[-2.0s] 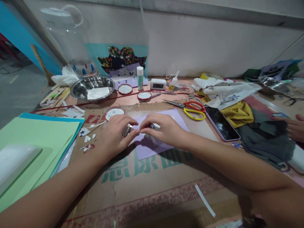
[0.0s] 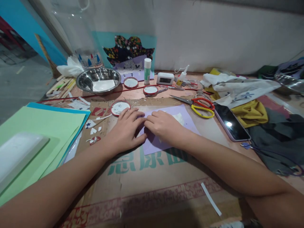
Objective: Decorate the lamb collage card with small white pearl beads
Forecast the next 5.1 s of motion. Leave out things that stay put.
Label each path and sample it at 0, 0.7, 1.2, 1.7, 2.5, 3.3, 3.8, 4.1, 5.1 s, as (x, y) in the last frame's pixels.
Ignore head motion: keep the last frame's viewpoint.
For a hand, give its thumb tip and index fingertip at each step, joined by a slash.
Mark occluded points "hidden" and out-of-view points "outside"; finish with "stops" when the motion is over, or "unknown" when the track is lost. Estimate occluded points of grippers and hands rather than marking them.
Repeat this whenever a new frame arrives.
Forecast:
strip of white pearl beads: hidden hidden hidden hidden (129, 136) (140, 140) (140, 141) (140, 141) (137, 140)
left hand: (146, 134)/(146, 122) (145, 134)/(146, 122) (147, 135)/(147, 122) (147, 134)/(147, 129) (135, 126)/(136, 122) (141, 129)/(136, 129) (140, 126)/(138, 127) (140, 125)/(139, 126) (141, 128)/(140, 127)
right hand: (147, 126)/(147, 127) (147, 127)/(148, 129) (157, 124)/(153, 125) (156, 127)/(154, 130) (160, 119)/(155, 121) (163, 136)/(154, 137) (152, 153)/(145, 151) (152, 155)/(145, 153) (197, 110)/(187, 102)

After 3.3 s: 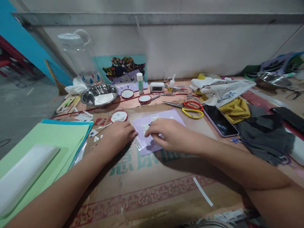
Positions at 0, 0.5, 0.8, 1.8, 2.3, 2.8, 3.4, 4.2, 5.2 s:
scissors with red and yellow handles: (185, 108) (185, 108) (185, 108) (183, 106) (184, 106) (172, 119) (163, 130) (164, 131) (188, 110)
strip of white pearl beads: (138, 143) (137, 144) (137, 144) (135, 144) (135, 143) (135, 144) (135, 143) (133, 144) (132, 146)
right hand: (154, 137)/(147, 139) (147, 153)/(141, 152) (147, 155)/(141, 154) (187, 112)/(178, 106) (187, 111)/(179, 103) (177, 123)/(167, 116) (170, 132)/(163, 128) (172, 133)/(165, 129) (232, 141)/(211, 135)

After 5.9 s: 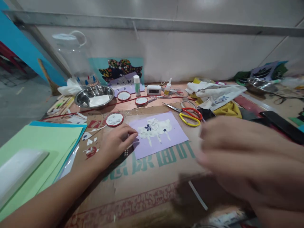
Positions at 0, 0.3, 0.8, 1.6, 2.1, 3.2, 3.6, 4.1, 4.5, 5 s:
strip of white pearl beads: (127, 151) (128, 141) hidden hidden hidden hidden hidden hidden hidden (126, 147)
left hand: (136, 134)/(137, 135) (142, 139)/(142, 137) (143, 138)/(142, 136) (141, 139)/(140, 130) (141, 144)/(142, 128) (141, 143)/(141, 128) (141, 143)/(141, 128) (141, 142)/(143, 134) (140, 141)/(141, 129) (133, 138)/(132, 132)
right hand: (186, 152)/(175, 154) (146, 136)/(145, 136) (144, 140)/(143, 139) (149, 137)/(147, 138) (145, 132)/(145, 133) (145, 133)/(147, 135) (150, 129)/(147, 129) stops

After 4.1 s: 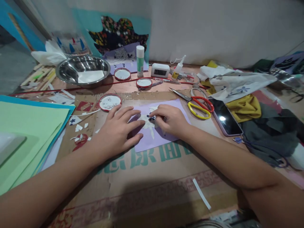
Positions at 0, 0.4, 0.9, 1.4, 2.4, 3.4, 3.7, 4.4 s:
scissors with red and yellow handles: (193, 103) (193, 103) (193, 103) (193, 103) (193, 103) (192, 102) (196, 92) (161, 115)
strip of white pearl beads: hidden hidden (124, 137) (125, 135) (129, 135) (134, 148) stops
left hand: (142, 133)/(144, 124) (141, 132)/(142, 117) (132, 127)/(131, 120) (133, 124)/(132, 124) (128, 110)/(128, 112) (146, 108)/(146, 114) (143, 106)/(144, 115) (136, 106)/(144, 113)
right hand: (157, 116)/(149, 118) (155, 116)/(149, 117) (156, 117)/(149, 118) (154, 123)/(147, 125) (144, 152)/(134, 147) (197, 109)/(189, 100) (194, 100)/(193, 87) (153, 129)/(157, 110)

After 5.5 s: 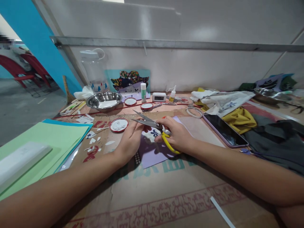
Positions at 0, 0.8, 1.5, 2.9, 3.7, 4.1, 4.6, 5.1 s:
scissors with red and yellow handles: (161, 128) (162, 128) (161, 128) (161, 127) (163, 127) (162, 127) (162, 128) (166, 122)
left hand: (144, 121)/(148, 129) (142, 121)/(148, 127) (141, 121)/(146, 128) (141, 120)/(146, 126) (136, 115)/(141, 123) (137, 117)/(143, 127) (138, 116)/(143, 126) (138, 115)/(142, 123)
right hand: (153, 138)/(154, 124) (153, 138)/(155, 125) (154, 137)/(155, 123) (155, 136)/(155, 124) (155, 139)/(157, 125) (155, 137)/(155, 124) (156, 136)/(155, 123) (160, 130)/(158, 118)

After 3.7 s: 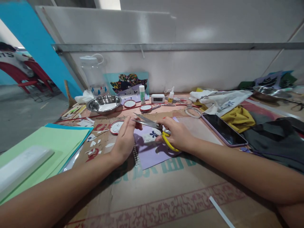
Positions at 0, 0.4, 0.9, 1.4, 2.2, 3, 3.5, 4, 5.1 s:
scissors with red and yellow handles: (161, 128) (160, 128) (160, 129) (164, 123) (193, 125) stops
left hand: (134, 117)/(140, 125) (135, 119)/(141, 128) (136, 118)/(141, 128) (136, 117)/(141, 124) (141, 119)/(144, 127) (141, 121)/(143, 128) (145, 125)/(145, 132) stops
right hand: (153, 140)/(155, 126) (154, 138)/(154, 125) (155, 137)/(154, 124) (158, 131)/(156, 119) (194, 124)/(189, 122) (174, 113)/(173, 114) (151, 140)/(150, 141) (150, 139)/(152, 143) (153, 141)/(153, 145)

